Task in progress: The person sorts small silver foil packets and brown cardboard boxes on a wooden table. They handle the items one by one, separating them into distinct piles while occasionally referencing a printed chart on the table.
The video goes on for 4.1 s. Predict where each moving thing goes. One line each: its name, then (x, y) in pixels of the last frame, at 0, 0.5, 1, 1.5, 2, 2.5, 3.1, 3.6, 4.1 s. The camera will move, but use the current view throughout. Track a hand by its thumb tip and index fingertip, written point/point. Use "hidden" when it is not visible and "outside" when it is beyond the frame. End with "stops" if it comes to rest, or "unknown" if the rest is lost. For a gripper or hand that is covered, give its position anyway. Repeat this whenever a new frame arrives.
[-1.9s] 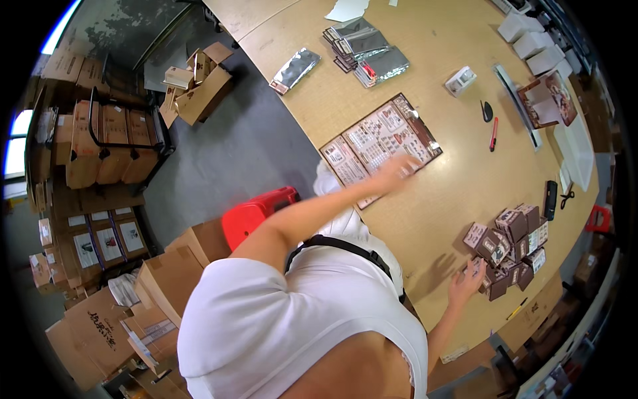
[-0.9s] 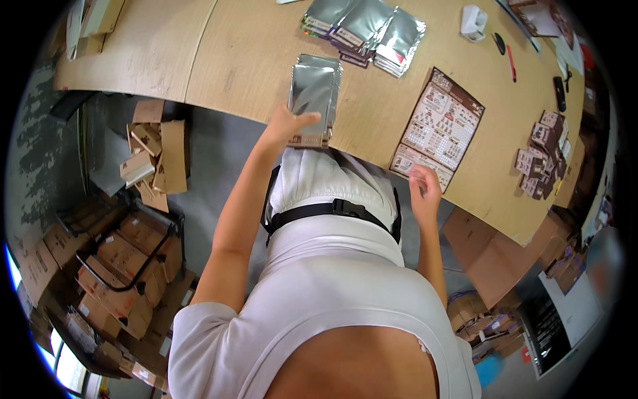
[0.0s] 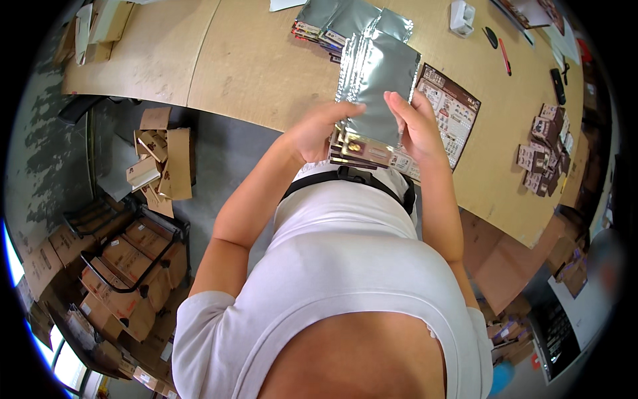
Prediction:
stack of silver foil packets with brown labels: (377, 98) (377, 99) (384, 106) (383, 103) (394, 107) (395, 106) (396, 107) (400, 108) (412, 124)
left hand: (356, 108)/(370, 110) (374, 127)/(377, 106) (376, 124)/(377, 110) (367, 123)/(367, 110) (373, 121)/(376, 110) (372, 122)/(373, 112) (373, 140)/(378, 116) (375, 142)/(383, 120) (383, 159)/(396, 138)
right hand: (390, 91)/(383, 90) (410, 100)/(412, 102) (422, 111)/(423, 118) (454, 117)/(447, 115) (421, 106)/(419, 116) (436, 115)/(430, 108) (427, 113)/(423, 115) (433, 116)/(429, 115) (441, 131)/(439, 135)

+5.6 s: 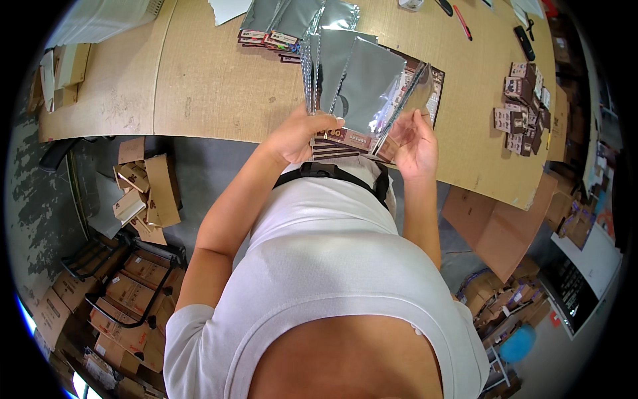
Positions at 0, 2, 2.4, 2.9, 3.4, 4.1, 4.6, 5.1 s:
stack of silver foil packets with brown labels: (359, 95) (357, 100) (359, 101) (355, 105) (349, 111) (345, 106) (347, 106) (334, 103)
left hand: (339, 122)/(342, 107) (346, 108)/(344, 105) (340, 105)/(337, 97) (339, 109)/(341, 104) (331, 109)/(330, 103) (318, 101)/(320, 101) (298, 83)/(325, 96) (335, 130)/(336, 114)
right hand: (417, 112)/(414, 111) (397, 99)/(391, 105) (414, 99)/(410, 105) (402, 101)/(402, 107) (412, 98)/(409, 104) (405, 94)/(404, 99) (405, 92)/(402, 97) (350, 96)/(350, 89)

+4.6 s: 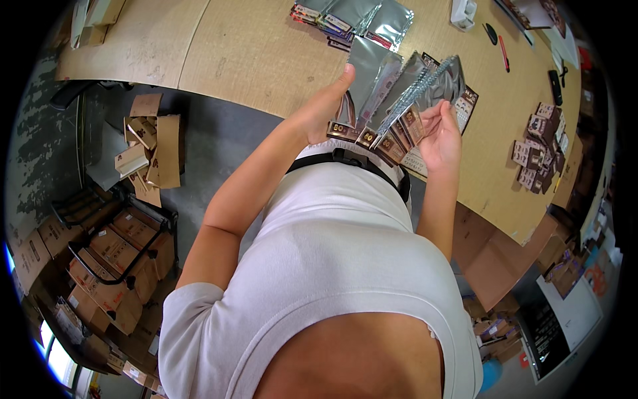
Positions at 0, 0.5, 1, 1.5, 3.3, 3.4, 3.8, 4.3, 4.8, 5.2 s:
stack of silver foil packets with brown labels: (391, 102) (380, 95) (370, 97) (380, 119) (501, 154) (506, 157) (523, 167) stops
left hand: (352, 65)/(371, 87) (377, 120)/(377, 107) (363, 106)/(370, 102) (368, 111)/(386, 120) (500, 154)/(492, 143) (506, 158)/(498, 147) (521, 169)/(519, 165) (522, 171)/(519, 162) (526, 167)/(519, 161) (527, 169)/(517, 163)
right hand: (446, 102)/(442, 106) (398, 92)/(398, 85) (387, 97)/(414, 62) (418, 79)/(414, 69) (517, 158)/(512, 156) (521, 162)/(515, 159) (530, 172)/(527, 167) (530, 170)/(525, 167) (535, 172)/(533, 166) (527, 170)/(523, 169)

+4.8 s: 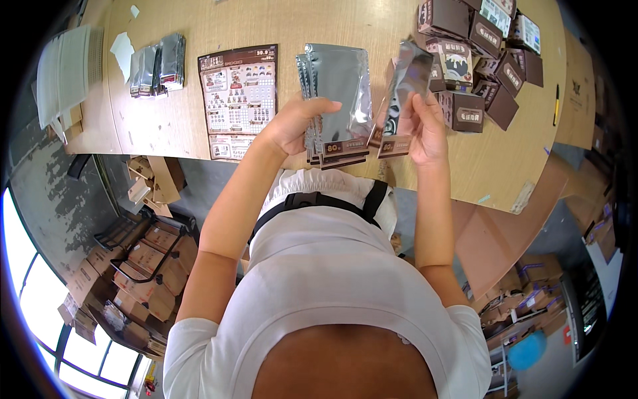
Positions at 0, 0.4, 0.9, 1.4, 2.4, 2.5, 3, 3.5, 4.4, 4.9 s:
stack of silver foil packets with brown labels: (341, 103) (346, 108) (337, 113) (348, 115) (343, 120) (345, 117) (344, 121) (334, 124) (342, 121) (332, 122)
left hand: (338, 104)/(347, 96) (348, 106)/(346, 101) (338, 108)/(342, 100) (336, 100)/(337, 103) (334, 109)/(337, 113) (329, 110)/(331, 107) (330, 113)/(333, 106) (313, 103)/(335, 106) (315, 106)/(327, 103) (317, 103)/(319, 102)
right hand: (416, 96)/(417, 87) (377, 102)/(376, 103) (415, 103)/(412, 104) (396, 103)/(392, 103) (382, 105)/(380, 99) (389, 104)/(387, 102) (387, 107)/(387, 105) (422, 102)/(422, 104) (411, 100)/(412, 100) (385, 111)/(387, 105)

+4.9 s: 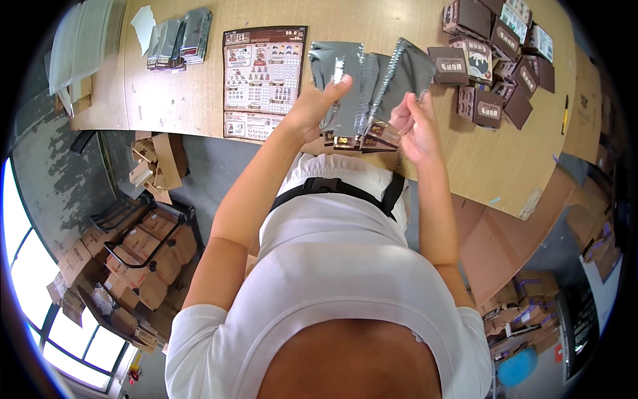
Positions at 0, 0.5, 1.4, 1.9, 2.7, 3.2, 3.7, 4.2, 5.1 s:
stack of silver foil packets with brown labels: (365, 96) (329, 94) (178, 107) (163, 103) (156, 99) stops
stack of silver foil packets with red labels: (196, 35) (196, 35) (196, 35) (196, 35) (196, 35) (196, 35) (201, 37) (225, 29) (212, 25)
left hand: (346, 81)/(346, 84) (313, 91)/(315, 86) (174, 103)/(170, 97) (162, 102)/(156, 92) (149, 85)/(142, 78) (173, 61)/(172, 50) (175, 59)/(177, 49) (163, 54)/(164, 46) (174, 46)/(172, 52)
right hand: (412, 96)/(413, 91) (373, 92)/(380, 94) (177, 108)/(183, 93) (181, 99)/(183, 96) (219, 93)/(221, 92) (215, 48)/(231, 43) (203, 37)/(217, 38) (226, 33)/(244, 29) (176, 43)/(209, 39)

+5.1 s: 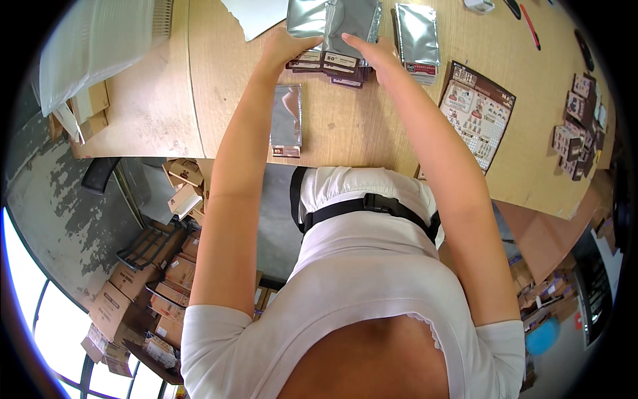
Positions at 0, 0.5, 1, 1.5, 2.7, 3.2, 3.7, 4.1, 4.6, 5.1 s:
thick stack of silver foil packets with cream labels: (352, 36) (361, 42) (372, 30) (389, 28) (355, 26) (381, 52) stops
stack of silver foil packets with cream labels: (306, 28) (312, 26) (295, 21) (319, 25) (303, 21) (333, 53) stops
left hand: (320, 38)/(302, 46) (320, 28)/(319, 30) (300, 19)/(298, 20) (327, 24)/(318, 21) (290, 36)/(265, 21) (400, 142)/(409, 125) (498, 213)/(512, 212) (517, 207)/(527, 203) (503, 194)/(502, 182) (371, 212)/(366, 212)
right hand: (343, 37)/(374, 45) (365, 31)/(360, 37) (371, 26)/(380, 27) (393, 26)/(387, 32) (352, 43)/(376, 28) (466, 199)/(473, 196) (470, 260)/(471, 259) (494, 249)/(494, 249) (530, 207)/(531, 204) (531, 184)/(531, 180)

